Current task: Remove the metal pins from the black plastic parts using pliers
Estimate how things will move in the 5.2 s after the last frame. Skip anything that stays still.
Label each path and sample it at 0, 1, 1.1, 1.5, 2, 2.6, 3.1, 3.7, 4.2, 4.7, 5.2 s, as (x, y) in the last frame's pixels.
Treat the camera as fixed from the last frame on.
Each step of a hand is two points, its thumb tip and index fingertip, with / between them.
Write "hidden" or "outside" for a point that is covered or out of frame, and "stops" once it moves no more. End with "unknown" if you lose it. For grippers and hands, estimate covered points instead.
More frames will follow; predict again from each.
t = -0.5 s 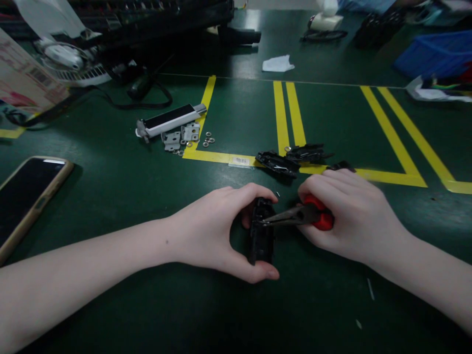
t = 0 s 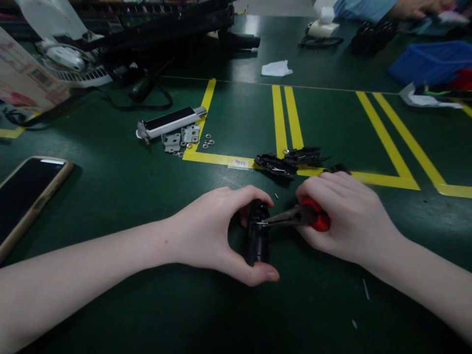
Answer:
left hand: (277, 279)/(274, 211) (273, 279)/(273, 211) (273, 276)/(272, 209) (265, 270)/(280, 207) (274, 282)/(277, 214) (273, 282)/(279, 209) (274, 264)/(283, 196) (277, 270)/(281, 196) (276, 267)/(282, 194) (281, 292)/(268, 221) (279, 277)/(292, 203)
right hand: (295, 211)/(301, 208) (294, 210)/(301, 211) (294, 210)/(302, 212) (292, 215)/(304, 218) (292, 211)/(300, 210) (293, 211)/(299, 206) (296, 205)/(306, 204) (290, 205)/(301, 203) (292, 207)/(300, 206) (298, 210)/(301, 209) (294, 209)/(303, 210)

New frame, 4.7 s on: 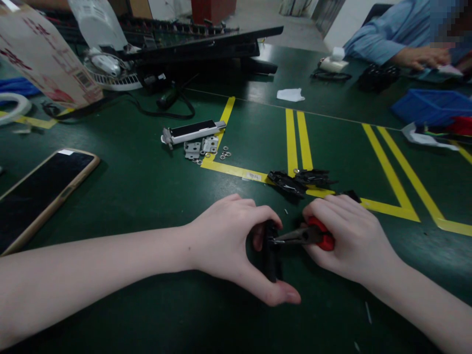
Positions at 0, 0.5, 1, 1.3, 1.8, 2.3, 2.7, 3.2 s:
red-handled needle-nose pliers: (310, 235) (313, 233) (312, 232) (310, 232) (307, 235) (307, 239) (310, 241) (318, 247)
black plastic part with metal pin: (271, 251) (276, 247) (277, 248) (279, 250) (278, 251) (275, 255) (279, 260) (273, 267)
left hand: (291, 305)/(278, 236) (289, 290)/(304, 221) (291, 301)/(292, 222) (299, 314)/(293, 224) (297, 319)/(295, 224) (296, 320)/(286, 237) (285, 301)/(302, 232) (291, 337)/(275, 258)

